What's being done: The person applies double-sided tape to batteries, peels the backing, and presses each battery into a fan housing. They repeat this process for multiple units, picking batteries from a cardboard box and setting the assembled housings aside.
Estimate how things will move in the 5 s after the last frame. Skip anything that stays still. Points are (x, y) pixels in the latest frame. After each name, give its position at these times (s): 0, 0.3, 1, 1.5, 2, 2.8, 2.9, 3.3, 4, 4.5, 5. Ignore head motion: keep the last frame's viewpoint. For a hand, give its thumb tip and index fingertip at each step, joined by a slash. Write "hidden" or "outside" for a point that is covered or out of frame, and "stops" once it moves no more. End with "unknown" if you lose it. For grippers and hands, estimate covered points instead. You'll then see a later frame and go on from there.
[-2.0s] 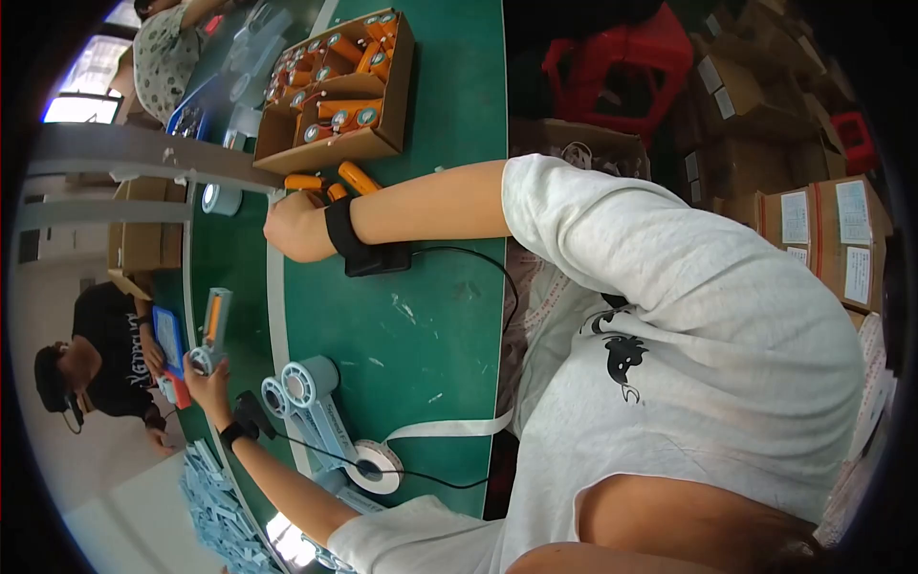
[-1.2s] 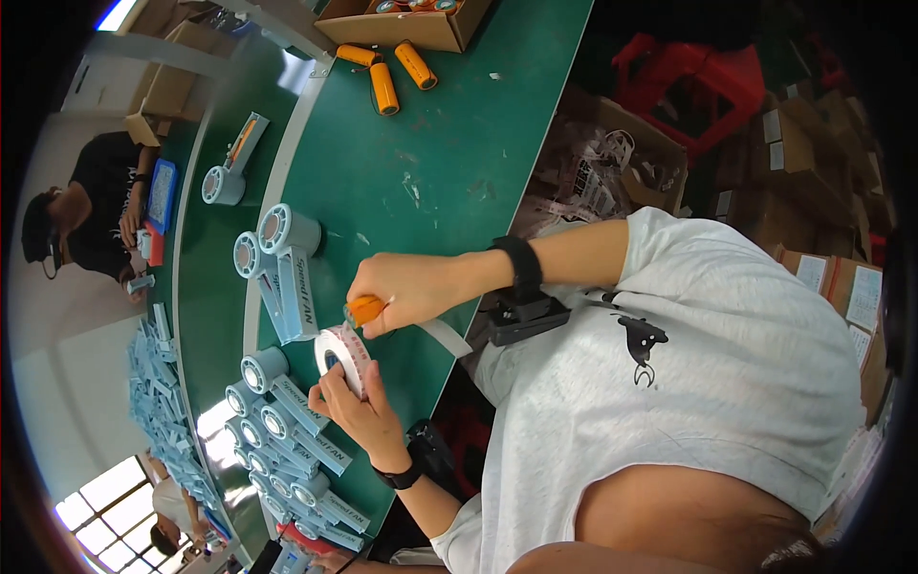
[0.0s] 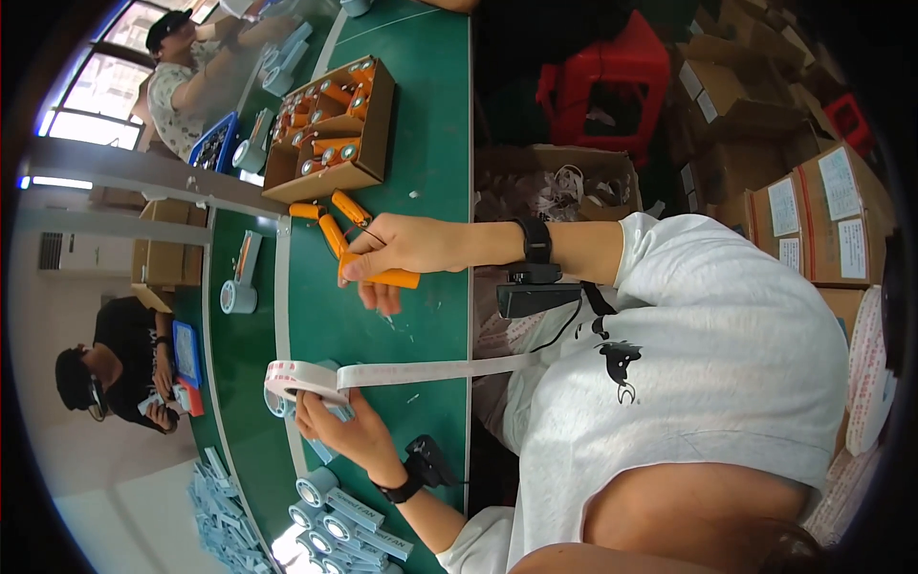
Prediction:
white double-sided tape roll: (306, 385) (317, 375) (328, 375) (338, 373) (389, 363) (361, 302) stops
orange battery: (380, 271) (317, 331) (320, 345) (329, 340) (304, 205) (346, 364) (337, 380) (342, 389) (353, 392) (255, 333) hidden
light blue fan housing: (331, 387) (331, 387) (331, 387) (331, 387) (331, 387) (335, 391) (328, 394) (329, 406) (331, 407) (243, 348) (246, 301)
left hand: (350, 383)/(310, 384) (357, 371)/(321, 375) (369, 365)/(339, 371) (375, 365)/(346, 366) (413, 356)/(387, 360) (356, 407)/(336, 375) (361, 402)/(341, 380) (359, 393)/(354, 383) (344, 397)/(328, 385) (250, 361)/(213, 338) (288, 330)/(253, 299)
right hand: (355, 289)/(354, 298) (297, 341)/(301, 336) (302, 351)/(306, 343) (309, 337)/(315, 333) (304, 170)/(298, 174) (359, 379)/(341, 378) (359, 394)/(339, 391) (367, 380)/(357, 374) (380, 369)/(366, 366) (286, 316)/(281, 306) (328, 239)/(328, 236)

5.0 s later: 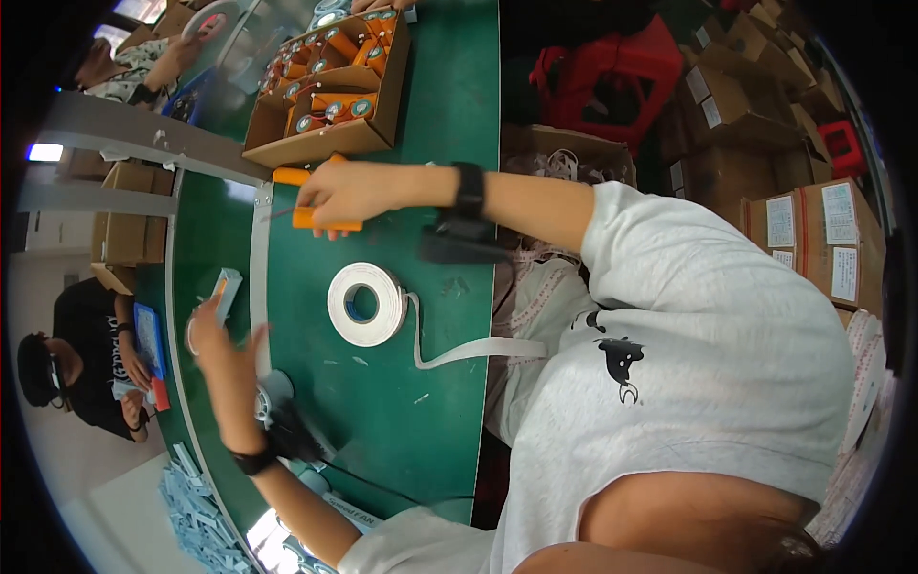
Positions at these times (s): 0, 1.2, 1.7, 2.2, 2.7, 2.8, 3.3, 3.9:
white double-sided tape roll: (366, 304) (313, 435) (312, 417) (353, 324) (346, 304) stops
light blue fan housing: (217, 307) (206, 223) (206, 223) (206, 223) (206, 223) (206, 223) (206, 223) hidden
orange battery: (326, 218) (294, 410) (303, 356) (260, 138) (324, 240) (309, 285) (317, 391) (331, 406)
light blue fan housing: (275, 395) (275, 395) (275, 395) (275, 395) (309, 425) (323, 416) (330, 394) (326, 418)
left hand: (263, 334)/(221, 300) (351, 411)/(309, 422) (347, 385)/(314, 402) (384, 330)/(352, 320) (308, 415)/(263, 402) (321, 422)/(275, 410) (338, 413)/(323, 407) (299, 424)/(298, 415)
right hand: (312, 226)/(310, 222) (298, 422)/(290, 409) (268, 342)/(264, 347) (266, 113)/(249, 110) (334, 255)/(288, 243) (337, 304)/(299, 293) (328, 401)/(304, 393) (332, 397)/(331, 389)

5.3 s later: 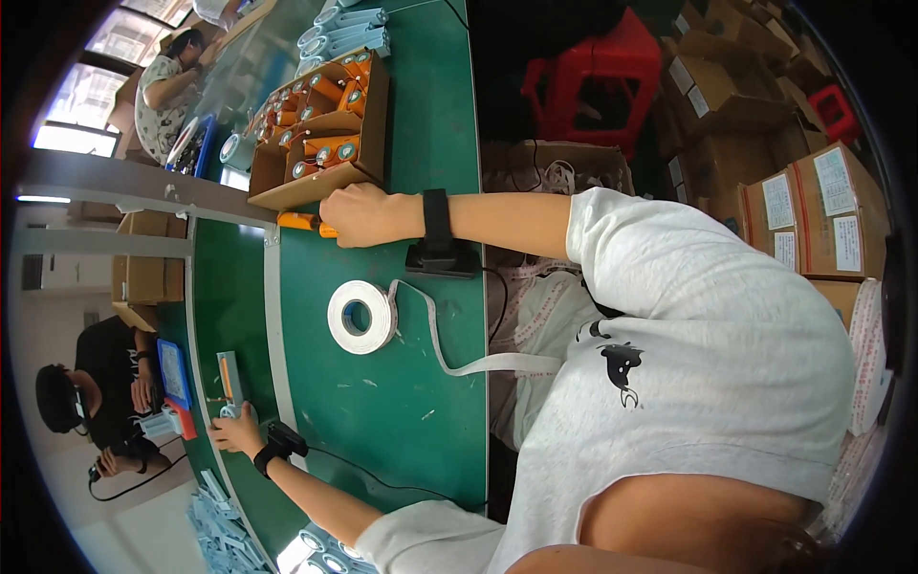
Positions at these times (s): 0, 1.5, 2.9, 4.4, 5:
white double-sided tape roll: (360, 317) (331, 443) (350, 364) stops
orange battery: (227, 379) (224, 332) (224, 332) hidden hidden
light blue fan housing: (231, 397) (223, 300) stops
orange battery: (330, 228) (324, 414) (331, 395) (362, 509) (363, 496)
light blue fan housing: hidden hidden (365, 458) (350, 524) (351, 508)
left hand: (240, 399)/(214, 405) (367, 416)/(348, 428) (356, 467)/(320, 460) (388, 447)/(373, 442) (357, 455)/(358, 461)
right hand: (341, 238)/(350, 217) (309, 416)/(313, 408) (350, 395)/(319, 397) (395, 435)/(384, 441) (387, 434)/(383, 429)

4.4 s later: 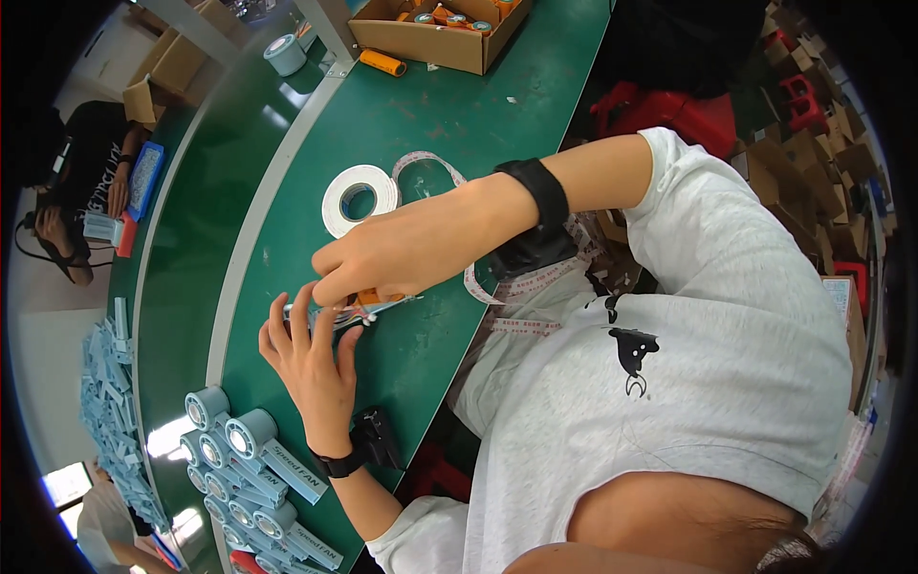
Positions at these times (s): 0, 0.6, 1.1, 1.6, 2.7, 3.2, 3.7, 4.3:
white double-sided tape roll: (359, 202) (359, 202) (359, 202) (359, 202) (323, 244) (292, 249) (234, 293) (265, 290)
orange battery: (369, 298) (359, 298) (356, 298) (320, 273) (267, 94) stops
light blue fan housing: (339, 314) (329, 312) (332, 311) (282, 291) (248, 132) stops
orange battery: (382, 63) (382, 63) (382, 63) (382, 63) (350, 108) (384, 199) (464, 122) (272, 251)
left hand: (343, 328)/(331, 312) (304, 321)/(301, 329) (315, 323)/(311, 333) (257, 307)/(227, 286) (346, 265)/(315, 255) (320, 273)/(283, 258) (269, 298)/(237, 291) (309, 286)/(265, 286)
right hand: (375, 300)/(361, 301) (357, 305)/(354, 298) (363, 306)/(335, 305) (334, 217)/(322, 201) (345, 127)/(352, 124) (344, 228)/(373, 236) (451, 159)/(437, 150) (266, 267)/(265, 258)

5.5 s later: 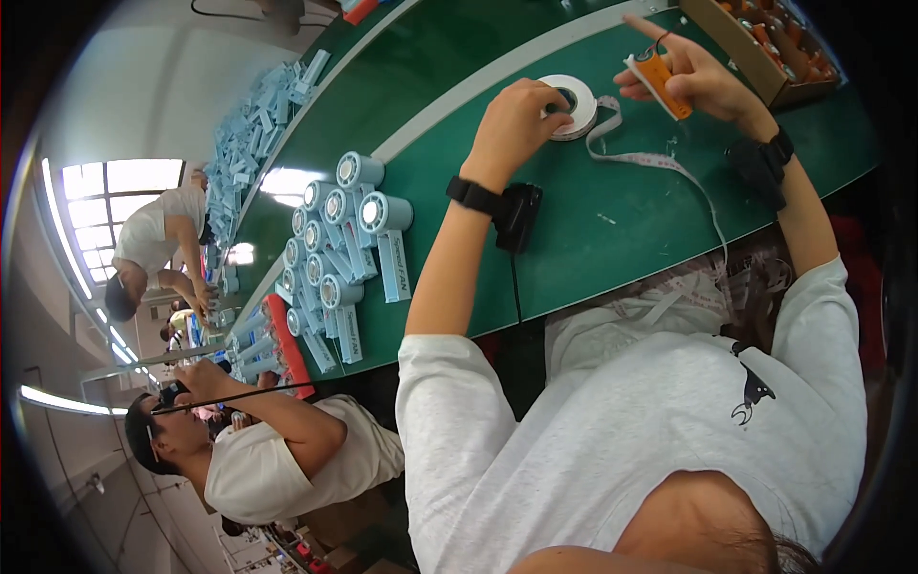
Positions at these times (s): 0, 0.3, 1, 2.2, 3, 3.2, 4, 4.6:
orange battery: (663, 86) (659, 81) (649, 77) (548, 169) (681, 78) outside outside outside
light blue fan housing: (387, 234) (393, 216) (512, 193) (532, 177) (611, 77) (481, 7) outside outside
left hand: (561, 123)/(558, 109) (401, 209)/(387, 169) (492, 168)/(458, 143) (507, 186)/(499, 182) (471, 140)/(442, 85) (429, 48)/(396, 16) (462, 164)/(438, 124) (460, 161)/(452, 134)
right hand: (667, 85)/(618, 55) (665, 100)/(619, 62) (653, 85)/(633, 51) (553, 187)/(554, 180) (511, 139)/(493, 116) (588, 38)/(588, 16) (743, 43)/(738, 32) (713, 35)/(708, 28)

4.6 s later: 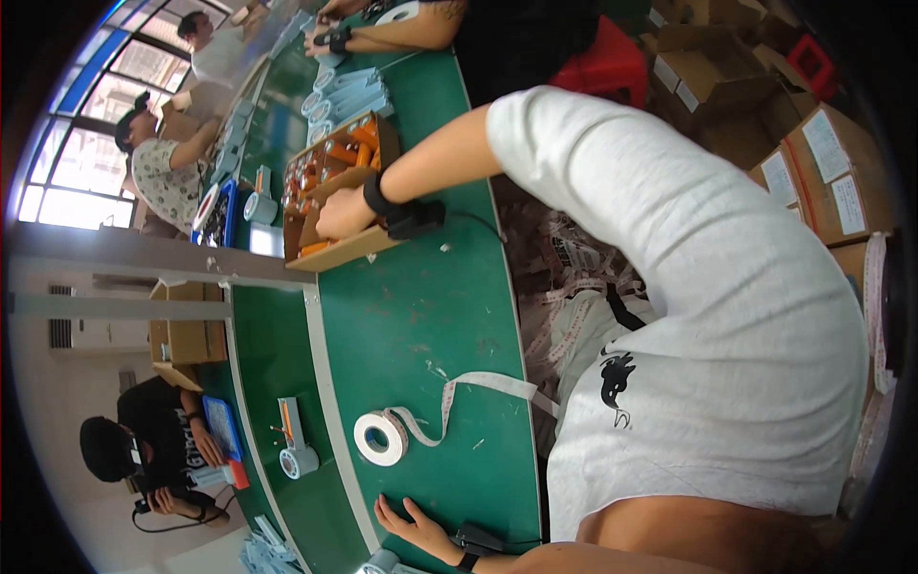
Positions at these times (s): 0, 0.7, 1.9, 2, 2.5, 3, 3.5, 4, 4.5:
bunch of three orange batteries: hidden (298, 247) (357, 313) stops
brown cardboard divider: hidden hidden (329, 216) (328, 216) (231, 114) hidden hidden hidden hidden
handful of orange batteries: hidden hidden hidden hidden hidden hidden hidden (309, 201) (295, 188)
right hand: (343, 239)/(336, 237) (260, 267)/(264, 256) (337, 194)/(319, 187) (335, 194)/(321, 187) (238, 112)/(236, 90) (524, 143)/(513, 123) (321, 204)/(284, 191) (318, 211)/(290, 198) (293, 191)/(284, 179)

